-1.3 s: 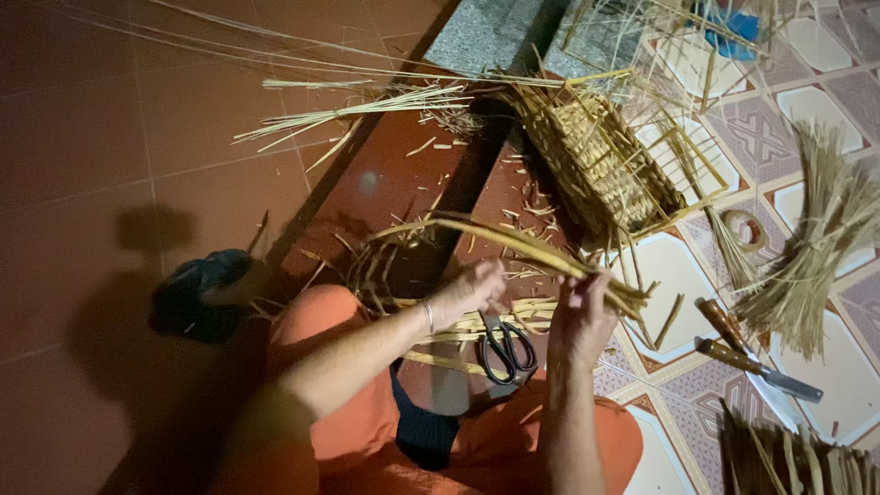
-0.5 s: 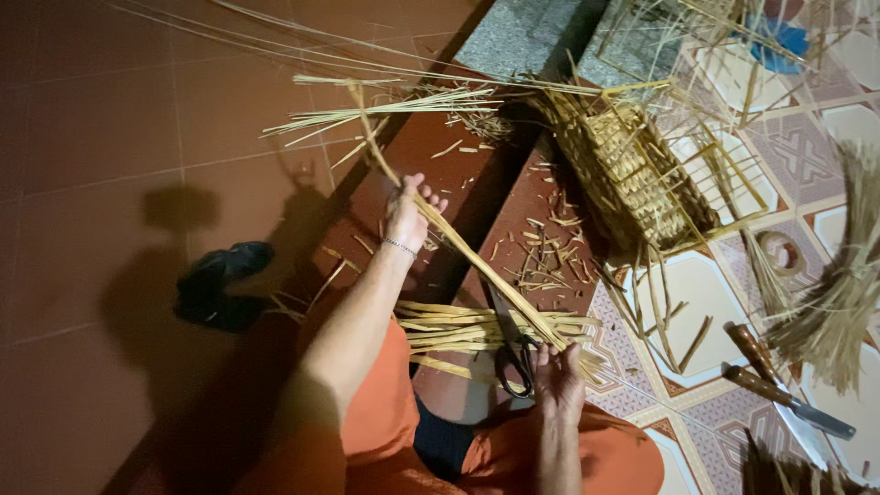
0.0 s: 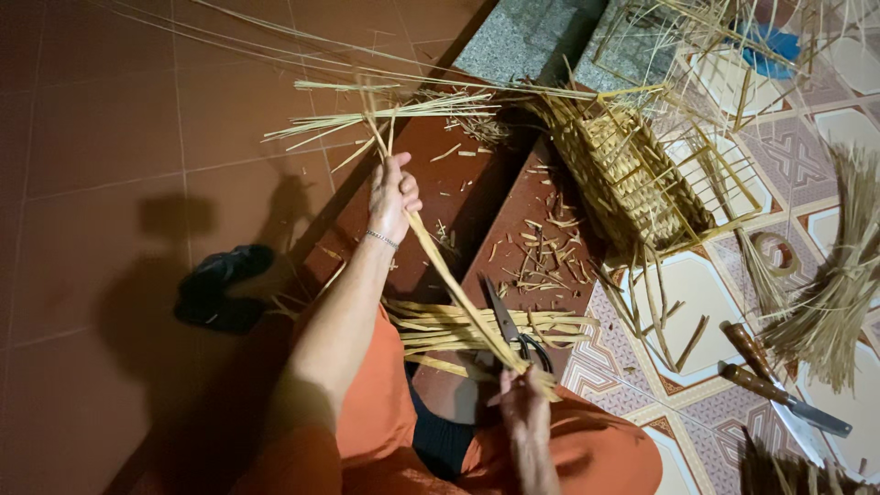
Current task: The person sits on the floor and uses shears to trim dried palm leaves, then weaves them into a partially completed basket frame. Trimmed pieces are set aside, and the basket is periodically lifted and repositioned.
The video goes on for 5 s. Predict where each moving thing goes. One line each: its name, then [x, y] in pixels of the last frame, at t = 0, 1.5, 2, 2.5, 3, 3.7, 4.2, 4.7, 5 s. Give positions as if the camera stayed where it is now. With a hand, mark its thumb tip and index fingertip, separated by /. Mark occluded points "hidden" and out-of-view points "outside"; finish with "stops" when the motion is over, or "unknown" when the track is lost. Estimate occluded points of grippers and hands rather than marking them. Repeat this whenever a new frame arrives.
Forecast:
black metal shears: [512, 334] [517, 337] [557, 341] [551, 339] [542, 333] [558, 339] [574, 336] [592, 344] [554, 349]
thin bunch of dried palm leaves: [437, 258] [442, 270] [448, 270] [453, 282] [462, 304] [461, 302] [458, 309] [455, 287] [453, 285]
left hand: [390, 158]/[408, 159] [487, 221]/[488, 230] [485, 219]/[486, 232] [492, 238]/[490, 252] [511, 275]/[507, 289] [506, 275]/[503, 290] [509, 296]/[502, 310] [496, 251]/[502, 263] [488, 247]/[499, 255]
right hand: [536, 363]/[528, 361] [515, 356]/[532, 337] [541, 348]/[555, 328] [532, 349]/[551, 325] [520, 344]/[547, 323] [556, 345]/[543, 329] [571, 341]/[547, 342] [572, 350]/[558, 352] [544, 351]/[532, 348]

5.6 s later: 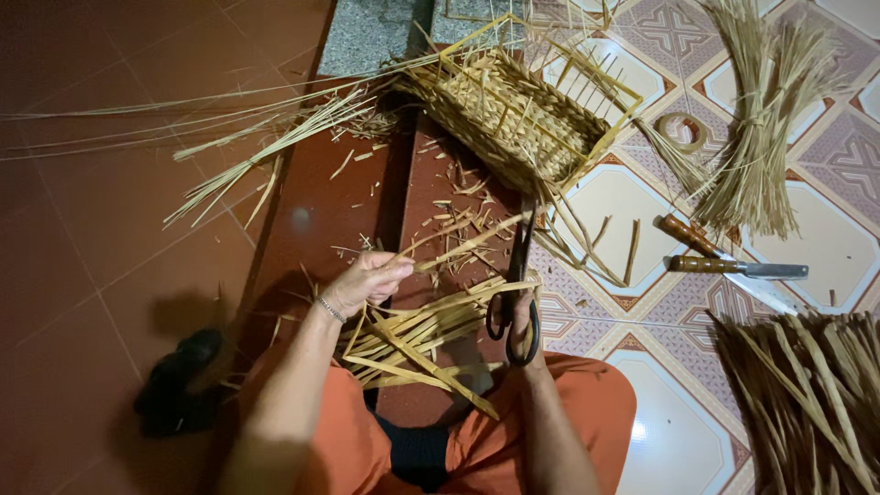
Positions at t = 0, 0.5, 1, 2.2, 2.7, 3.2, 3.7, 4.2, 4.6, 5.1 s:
black metal shears: [520, 286] [519, 289] [531, 290] [489, 295] [495, 294] [519, 297] stops
thin bunch of dried palm leaves: [371, 300] [369, 298] [362, 295] [349, 276] [314, 271] [384, 251] [502, 246] outside outside hidden
left hand: [406, 269]/[412, 273] [406, 262]/[408, 273] [397, 258]/[406, 269] [333, 211]/[343, 213] [282, 207]/[283, 198] [375, 218]/[389, 201] [433, 246]/[424, 203] [437, 252]/[434, 223] [446, 259]/[438, 234] [437, 260]/[431, 237]
right hand: [530, 291]/[497, 295] [526, 289]/[495, 291] [552, 296]/[515, 275] [488, 313]/[502, 294] [494, 316]/[509, 293] [382, 318]/[405, 286] [485, 269]/[491, 253] outside outside outside

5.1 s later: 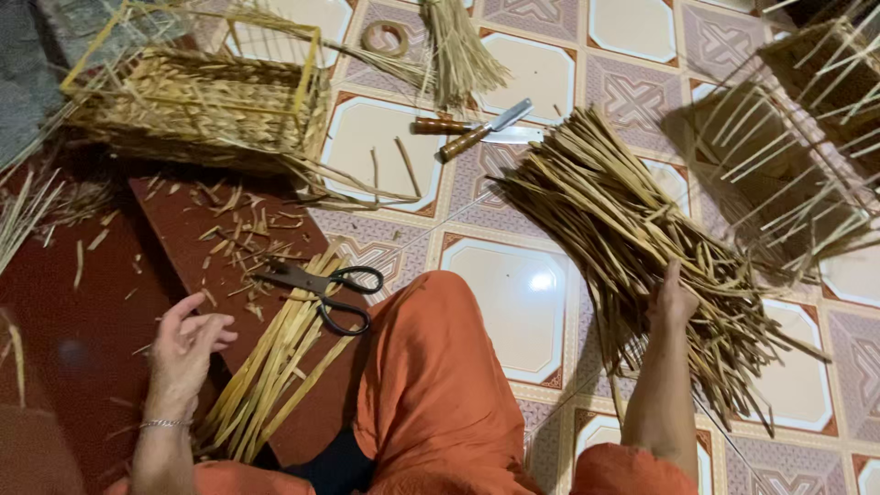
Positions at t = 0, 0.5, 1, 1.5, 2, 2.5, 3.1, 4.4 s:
black metal shears: [320, 287] [320, 287] [309, 293] [302, 293] [325, 285] [314, 315] [308, 343] [338, 357]
bunch of broad yellow palm leaves: [275, 357] [275, 357] [275, 353] [285, 351] [253, 346] [207, 338] [231, 361] [268, 355]
left hand: [218, 321]/[199, 301] [244, 352]/[237, 347] [281, 352]/[255, 334] [288, 355]/[272, 350] [260, 339]/[255, 334] [216, 335]/[210, 330] [247, 354]/[242, 345] [283, 361]/[281, 352]
right hand: [672, 261]/[665, 289] [406, 274]/[414, 279] [352, 307]/[345, 283] [326, 301]/[335, 282] [338, 284]/[340, 265] [335, 319]/[336, 294] [313, 326]/[317, 300] [275, 332]/[273, 329]

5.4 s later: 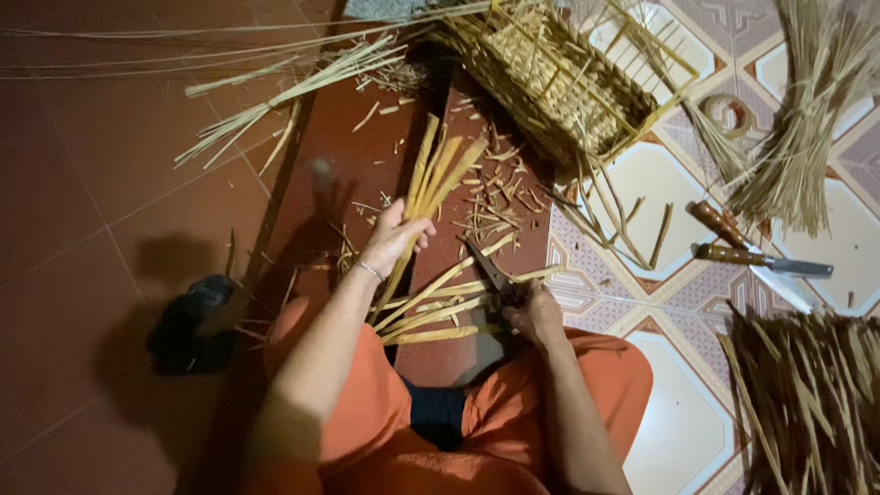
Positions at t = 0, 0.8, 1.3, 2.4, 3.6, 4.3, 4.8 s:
black metal shears: [499, 286] [527, 269] [532, 267] [513, 276] [516, 272] [573, 265] [506, 274]
bunch of broad yellow palm leaves: [410, 231] [444, 251] [449, 255] [447, 256] [454, 258] [444, 254] [448, 261]
left hand: [428, 220]/[428, 212] [467, 249]/[462, 250] [472, 257]/[467, 258] [460, 239]/[463, 242] [472, 259]/[467, 252] [462, 253]/[454, 250] [463, 246]/[465, 254]
right hand: [511, 309]/[524, 289] [539, 273]/[515, 253] [539, 266]/[516, 255] [518, 277]/[498, 270] [523, 266]/[497, 284] [592, 266]/[554, 253] [518, 271]/[487, 275]

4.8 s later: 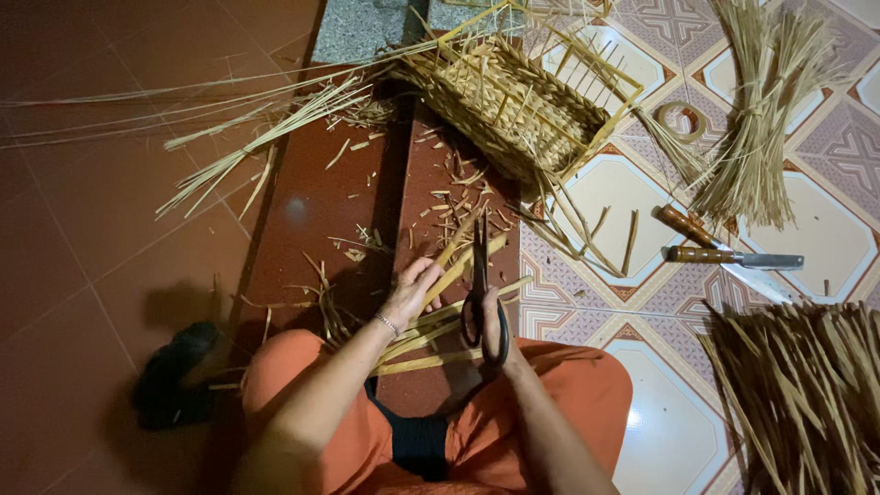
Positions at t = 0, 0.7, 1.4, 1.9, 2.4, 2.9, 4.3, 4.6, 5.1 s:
black metal shears: [483, 292] [492, 289] [496, 284] [503, 297] [465, 298] [446, 316] stops
bunch of broad yellow palm leaves: [426, 285] [434, 286] [436, 287] [406, 254] [397, 254] [433, 278] [386, 235] [376, 241] [364, 245]
left hand: [440, 268]/[443, 275] [450, 280]/[449, 285] [449, 284]/[445, 289] [427, 251]/[422, 253] [416, 246]/[417, 251] [449, 276]/[441, 288] [318, 185]/[334, 182] [275, 183]/[290, 178] [230, 173]/[239, 161]
right hand: [494, 287]/[465, 295] [499, 281]/[483, 300] [503, 279]/[488, 297] [492, 287]/[501, 295] [474, 320]/[488, 290] [471, 259]/[463, 266] [506, 298]/[497, 297] [518, 304]/[509, 302] [533, 310]/[523, 307]

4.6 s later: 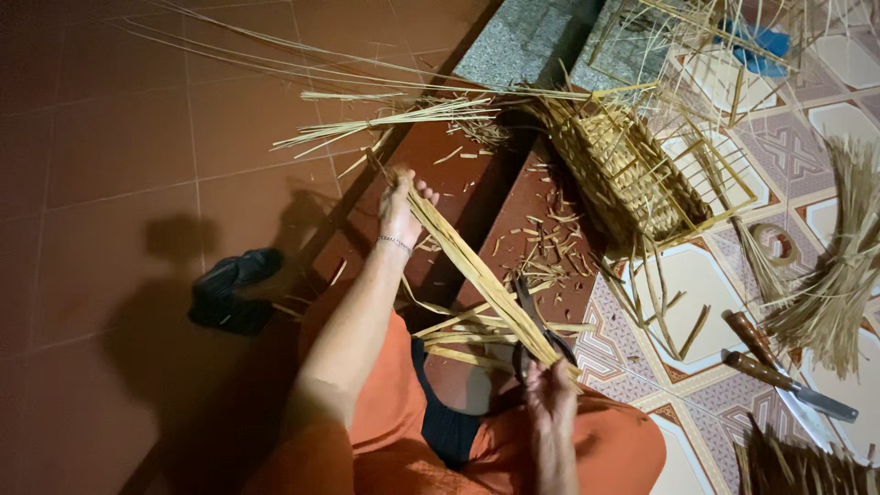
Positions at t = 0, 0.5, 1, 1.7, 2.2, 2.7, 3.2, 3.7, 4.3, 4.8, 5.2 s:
black metal shears: [533, 325] [533, 325] [533, 325] [543, 331] [555, 327] [580, 331] [567, 279] [623, 288] [596, 292] [621, 295] [620, 287]
bunch of broad yellow palm leaves: [461, 254] [453, 253] [407, 279] [429, 263] [437, 271] [457, 273] [464, 277] [448, 265] [455, 279] [453, 273] [452, 281]
left hand: [400, 174]/[412, 175] [375, 153]/[385, 146] [429, 169]/[440, 173] [486, 229]/[485, 237] [493, 241]/[490, 242] [509, 245]/[506, 241] [517, 254]/[518, 251] [492, 224]/[497, 228] [513, 257]/[511, 266] [490, 224]/[501, 232] [503, 249]/[509, 259]
right hand: [566, 361]/[557, 355] [578, 371]/[570, 365] [514, 362]/[502, 359] [537, 366]/[549, 345] [544, 351]/[564, 343] [541, 324]/[552, 308] [530, 296]/[536, 287] [587, 312]/[557, 297] [556, 306]/[552, 300] [581, 317]/[549, 306] [577, 308]/[544, 311]

